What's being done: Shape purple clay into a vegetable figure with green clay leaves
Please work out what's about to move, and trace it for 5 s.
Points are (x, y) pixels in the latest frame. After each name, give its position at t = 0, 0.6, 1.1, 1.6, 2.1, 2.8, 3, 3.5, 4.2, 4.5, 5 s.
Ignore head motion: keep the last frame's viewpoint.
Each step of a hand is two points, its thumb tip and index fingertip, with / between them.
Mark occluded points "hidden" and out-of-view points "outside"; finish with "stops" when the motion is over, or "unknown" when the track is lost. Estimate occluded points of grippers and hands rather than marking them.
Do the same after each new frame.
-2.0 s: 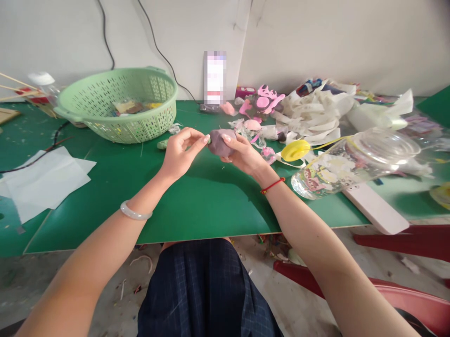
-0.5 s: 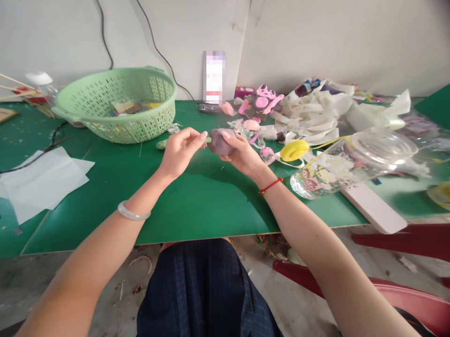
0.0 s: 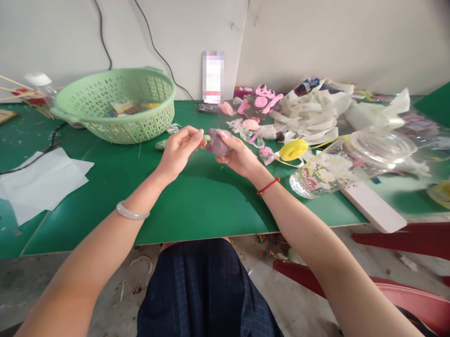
left hand: (206, 127)/(200, 142) (204, 124)/(197, 143) (202, 123)/(197, 141) (198, 122)/(196, 134) (205, 139)/(205, 139) (194, 149)/(203, 141) (198, 147)/(204, 139) (210, 138)/(199, 130) (207, 144)/(208, 132) (208, 145)/(210, 133) (204, 139)/(208, 132)
right hand: (218, 129)/(210, 136) (213, 130)/(205, 136) (213, 130)/(204, 136) (219, 123)/(211, 135) (220, 123)/(212, 135) (217, 128)/(206, 131) (218, 127)/(206, 130) (218, 128)/(205, 131) (221, 128)/(211, 126) stops

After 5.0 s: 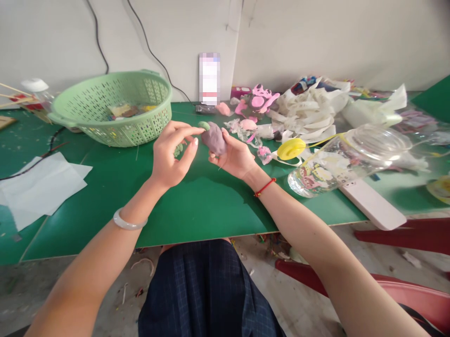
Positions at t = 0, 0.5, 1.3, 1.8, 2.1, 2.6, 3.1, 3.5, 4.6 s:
purple clay vegetable with green stem: (214, 138) (214, 138) (213, 138) (216, 150) (215, 150) (215, 140) (215, 142) (215, 142) (204, 149)
left hand: (200, 141)/(205, 134) (201, 143)/(205, 137) (200, 143)/(205, 137) (194, 121)/(198, 143) (213, 142)/(204, 153) (208, 156)/(208, 149) (208, 156)/(205, 153) (209, 154)/(206, 153) (209, 145)/(206, 146)
right hand: (219, 126)/(206, 128) (219, 127)/(206, 125) (218, 129)/(207, 126) (215, 136)/(211, 141) (213, 130)/(210, 143) (218, 128)/(217, 135) (217, 130)/(213, 134) (216, 128)/(213, 135) (210, 132)/(213, 144)

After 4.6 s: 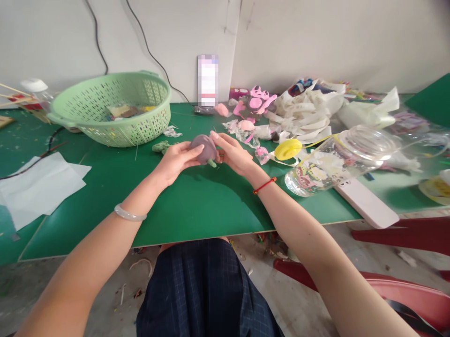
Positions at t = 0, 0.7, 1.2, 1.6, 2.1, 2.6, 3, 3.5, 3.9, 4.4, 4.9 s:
purple clay vegetable with green stem: (203, 149) (191, 141) (191, 140) (191, 140) (193, 141) (193, 140) (193, 140) (194, 140) (195, 140) stops
left hand: (207, 145)/(204, 146) (198, 136)/(194, 138) (197, 135)/(194, 136) (197, 136)/(194, 135) (201, 140)/(195, 137) (198, 137)/(195, 136) (198, 136)/(195, 135) (198, 136)/(195, 137) (201, 140)/(196, 137) (199, 136)/(197, 139) (201, 137)/(199, 140)
right hand: (209, 132)/(212, 144) (204, 143)/(211, 152) (207, 137)/(211, 147) (207, 137)/(211, 145) (204, 142)/(211, 149) (208, 136)/(211, 147) (207, 134)/(212, 146) (209, 130)/(214, 144) stops

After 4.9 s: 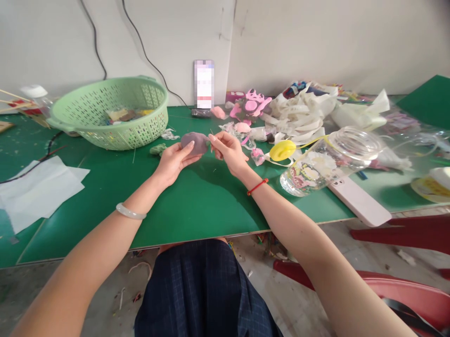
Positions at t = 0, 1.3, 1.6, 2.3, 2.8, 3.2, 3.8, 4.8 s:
purple clay vegetable with green stem: (194, 143) (194, 146) (195, 143) (204, 146) stops
left hand: (197, 140)/(196, 143) (196, 138)/(197, 144) (192, 135)/(194, 142) (202, 143)/(203, 148) (207, 151)/(199, 156) (204, 147)/(197, 153) (207, 152)/(200, 155) (204, 147)/(198, 153)
right hand: (207, 131)/(215, 145) (205, 132)/(215, 148) (213, 124)/(215, 143) (205, 134)/(212, 139) (208, 132)/(214, 137) (208, 132)/(215, 140) (206, 134)/(213, 139) (211, 127)/(216, 141)

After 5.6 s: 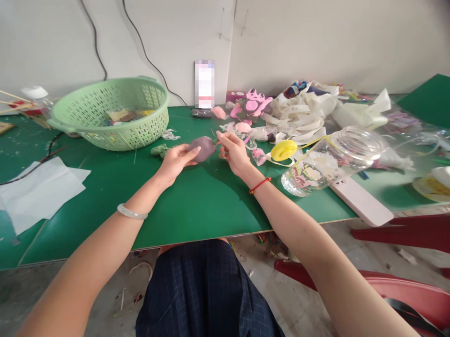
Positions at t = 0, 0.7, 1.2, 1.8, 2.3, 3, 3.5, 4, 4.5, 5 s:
purple clay vegetable with green stem: (202, 149) (201, 145) (204, 155) (206, 167) stops
green clay lump: (160, 151) (160, 151) (160, 151) (194, 151) (198, 157) (199, 150) (182, 149) (182, 149) hidden hidden
left hand: (205, 147)/(199, 152) (204, 146)/(198, 150) (176, 130)/(174, 132) (199, 160)/(199, 137) (208, 165)/(206, 150) (201, 155)/(198, 147) (187, 154)/(186, 146) (190, 153)/(189, 143) (200, 158)/(201, 143) (205, 161)/(203, 146)
right hand: (215, 128)/(222, 142) (211, 129)/(215, 141) (205, 136)/(217, 152) (199, 144)/(213, 148) (198, 149)/(208, 156) (208, 139)/(213, 146) (223, 125)/(221, 126) (217, 134)/(215, 127) (204, 146)/(207, 148) (205, 143)/(209, 148)

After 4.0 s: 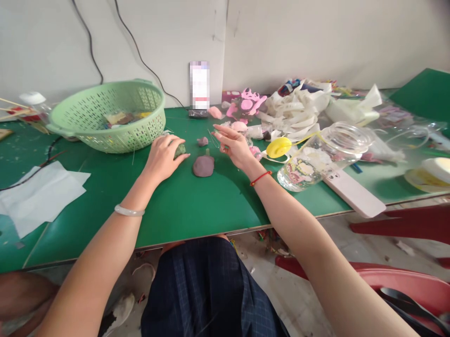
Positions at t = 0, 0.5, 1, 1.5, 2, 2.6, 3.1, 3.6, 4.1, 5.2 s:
green clay lump: (179, 150) hidden hidden hidden hidden (164, 149) (173, 149) (179, 149) (181, 149) hidden
left hand: (187, 153)/(187, 143) (197, 158)/(199, 143) (202, 160)/(200, 146) (198, 152)/(199, 151) (195, 149)/(194, 156) (201, 153)/(191, 162) (184, 139)/(184, 150) (176, 149)/(182, 148) (187, 152)/(182, 143) (195, 142)/(192, 152)
right hand: (214, 133)/(212, 127) (200, 146)/(204, 147) (201, 142)/(206, 148) (198, 145)/(202, 148) (200, 138)/(203, 150) (197, 147)/(204, 164) (220, 120)/(227, 141) (222, 122)/(229, 138) (217, 123)/(217, 134) (199, 138)/(202, 152)

